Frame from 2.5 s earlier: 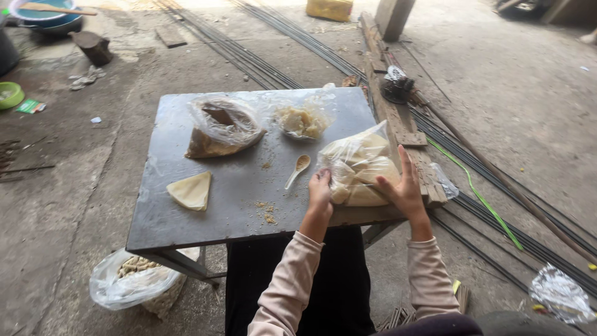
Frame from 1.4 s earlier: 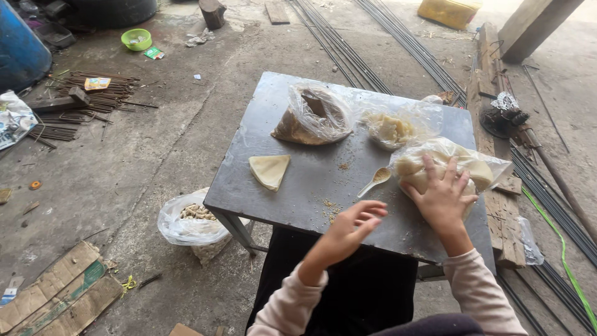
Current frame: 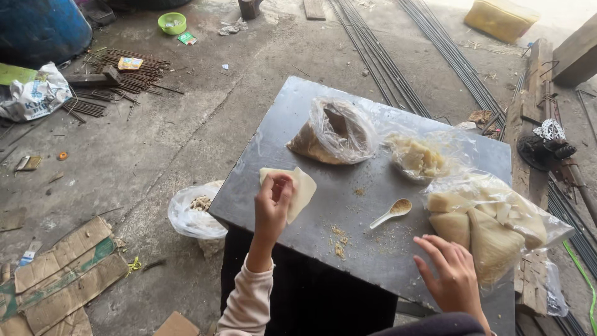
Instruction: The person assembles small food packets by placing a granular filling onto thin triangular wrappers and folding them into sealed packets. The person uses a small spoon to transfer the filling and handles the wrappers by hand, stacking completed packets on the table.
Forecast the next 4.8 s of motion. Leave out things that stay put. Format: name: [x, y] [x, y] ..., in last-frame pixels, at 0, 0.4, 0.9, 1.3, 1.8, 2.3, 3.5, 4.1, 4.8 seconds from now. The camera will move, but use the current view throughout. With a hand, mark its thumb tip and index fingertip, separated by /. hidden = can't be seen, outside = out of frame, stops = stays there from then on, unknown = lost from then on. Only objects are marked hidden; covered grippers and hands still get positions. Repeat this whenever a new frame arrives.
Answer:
clear bag of pale wrappers: [487, 224] [487, 224] [487, 224] [487, 224] [487, 224] [485, 220] [474, 253] stops
thin triangular wrapper: [298, 189] [334, 206] [342, 219] [384, 246] [472, 270] [475, 292] [423, 266] [461, 255] hidden
left hand: [289, 185]/[290, 182] [332, 220]/[338, 210] [332, 234]/[335, 226] [380, 256]/[386, 248] [407, 227]/[405, 212] [447, 195]/[439, 186] [423, 240]/[421, 235] [431, 299]/[447, 285] [414, 283]/[422, 277]
right hand: [418, 261]/[420, 240] [423, 256]/[423, 239] [412, 246]/[412, 232] [395, 262]/[396, 250] [474, 281]/[483, 286] [486, 313]/[493, 304] [429, 283]/[432, 265] [431, 249]/[457, 233] [455, 302]/[453, 290]

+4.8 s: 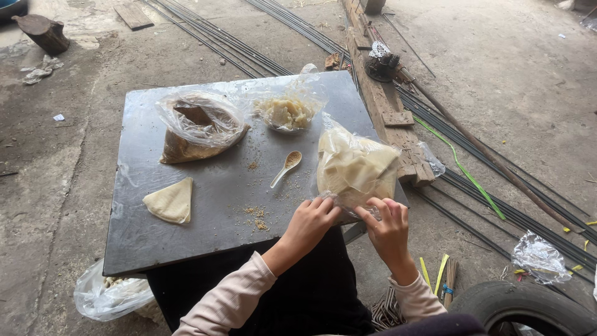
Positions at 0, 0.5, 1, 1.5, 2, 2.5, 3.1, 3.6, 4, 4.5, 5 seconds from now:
clear bag of pale wrappers: [356, 168] [357, 156] [361, 155] [359, 155] [350, 138] [357, 138] stops
small white spoon: [288, 167] [288, 167] [288, 167] [288, 167] [288, 167] [288, 167] [288, 167] [288, 167] [288, 167] [289, 154] [275, 153]
thin triangular wrapper: hidden hidden hidden hidden hidden hidden [173, 201] [179, 203] [205, 197] [228, 201] [225, 204]
left hand: [332, 218]/[335, 209] [328, 190]/[328, 166] [331, 159]/[331, 162] [331, 172]/[329, 166] [219, 197]/[216, 188] [323, 256]/[324, 237] [169, 230]/[153, 217] [181, 212]/[173, 211] [213, 207]/[207, 204] [233, 210]/[232, 205] [211, 203]/[214, 201]
right hand: [368, 214]/[361, 205] [338, 210]/[336, 195] [336, 211]/[338, 182] [334, 202]/[337, 173] [315, 178]/[315, 151] [285, 203]/[280, 188] [300, 193]/[296, 176] [285, 194]/[279, 182] [253, 203]/[241, 185] [275, 180]/[276, 178] [250, 225]/[245, 205]

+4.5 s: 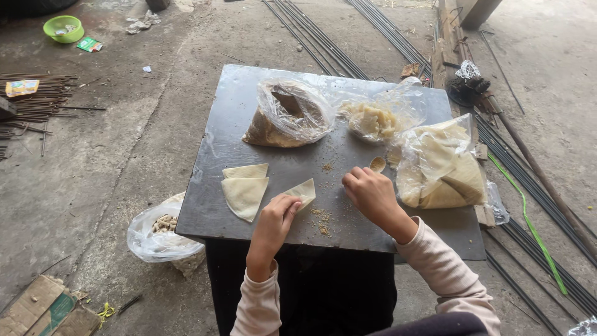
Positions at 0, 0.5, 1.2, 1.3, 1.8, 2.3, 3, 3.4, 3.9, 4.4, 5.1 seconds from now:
thin triangular wrapper: [299, 195] [295, 198] [267, 196] [272, 195] [274, 195] [275, 191] [293, 186] [293, 186] [293, 186] [293, 186] [291, 197]
thin triangular wrapper: hidden [306, 205] [328, 170] [329, 166] [324, 201] [322, 210] [315, 191] [283, 202] [263, 200] [253, 201] hidden
left hand: [301, 205]/[300, 200] [280, 192]/[282, 190] [258, 190]/[263, 183] [262, 190]/[268, 183] [273, 191]/[276, 182] [272, 192]/[270, 180] [312, 213]/[299, 185] [276, 203]/[276, 191] [256, 201]/[255, 190] [254, 205]/[262, 189] [285, 207]/[283, 201]
right hand: [344, 186]/[345, 184] [312, 223]/[312, 203] [338, 164]/[333, 167] [343, 160]/[338, 164] [335, 175]/[325, 176] [322, 211]/[313, 192] [322, 197]/[317, 192] [355, 177]/[354, 168] [321, 239]/[318, 202] [330, 207]/[327, 181] [365, 177]/[359, 156]

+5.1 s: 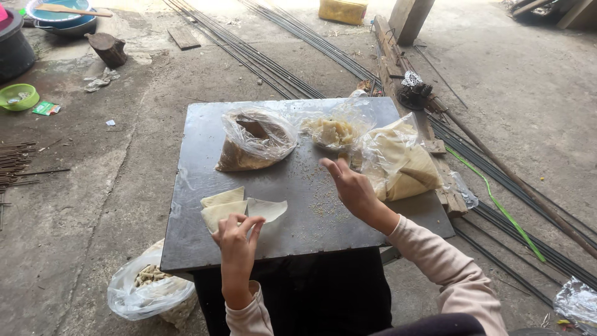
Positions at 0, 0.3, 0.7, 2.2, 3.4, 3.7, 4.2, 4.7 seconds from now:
thin triangular wrapper: [267, 211] [277, 234] [284, 181] [276, 182] stops
thin triangular wrapper: hidden hidden hidden [278, 223] [282, 194] [282, 194] [281, 198] [275, 202]
left hand: [264, 224]/[262, 218] [269, 224]/[268, 216] [250, 226]/[251, 199] [275, 212]/[279, 219] [260, 211]/[256, 199] [269, 212]/[261, 202] [268, 214]/[261, 201] [237, 242]/[226, 229]
right hand: [336, 182]/[327, 164] [288, 226]/[282, 211] [298, 182]/[296, 181] [288, 217]/[284, 208] [300, 191]/[299, 181] [301, 186]/[302, 176] [301, 191]/[304, 188] [303, 182]/[303, 182]

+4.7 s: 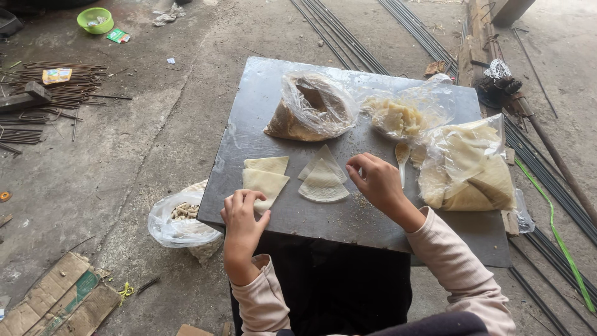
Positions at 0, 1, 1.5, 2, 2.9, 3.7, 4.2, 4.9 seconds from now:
thin triangular wrapper: [263, 188] [297, 228] [303, 231] [356, 175] [357, 187] [335, 185] [321, 193] [317, 201]
thin triangular wrapper: hidden [294, 225] [300, 229] [277, 223] [314, 219] [296, 217] [281, 226] [333, 201]
left hand: [272, 214]/[264, 199] [298, 215]/[294, 204] [298, 217]/[292, 200] [273, 209]/[267, 199] [309, 203]/[307, 193] [286, 210]/[285, 197] [266, 209]/[265, 198] [291, 243]/[288, 228]
right hand: [349, 167]/[350, 167] [300, 224]/[301, 214] [306, 226]/[304, 221] [344, 186]/[348, 187] [361, 178]/[361, 178] [319, 199]/[323, 197] [299, 213]/[307, 203] [338, 197]/[336, 192]

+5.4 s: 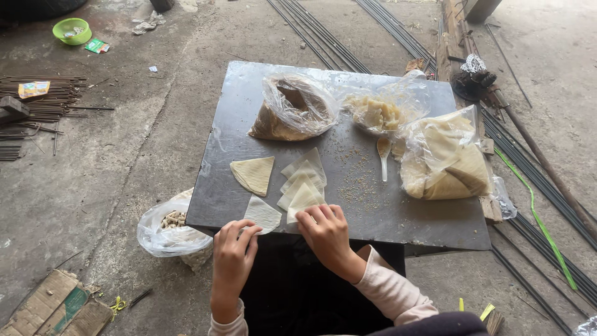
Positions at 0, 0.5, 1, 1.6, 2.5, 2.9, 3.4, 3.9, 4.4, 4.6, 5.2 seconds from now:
thin triangular wrapper: [305, 202] [307, 214] [304, 194] [307, 202] [306, 193] stops
thin triangular wrapper: [262, 215] [253, 216] hidden hidden [299, 225] [303, 215] [303, 213] [304, 215] [309, 226] [313, 212] [310, 210]
left hand: [260, 237]/[258, 225] [302, 212]/[298, 205] [296, 197]/[296, 191] [284, 215]/[287, 197] [296, 232]/[298, 221] [285, 212]/[284, 206] [283, 225]/[286, 220] [285, 222]/[286, 216] [312, 234]/[297, 214] [309, 224]/[305, 219] [298, 220]/[297, 218]
right hand: [300, 221]/[300, 215] [314, 211]/[315, 205] [315, 201]/[318, 197] [307, 225]/[307, 218] [305, 231]/[303, 222] [316, 208]/[313, 203] [322, 222]/[319, 216] [322, 229]/[317, 216] [312, 223]/[314, 216] [319, 220]/[320, 213] [326, 220]/[327, 215]

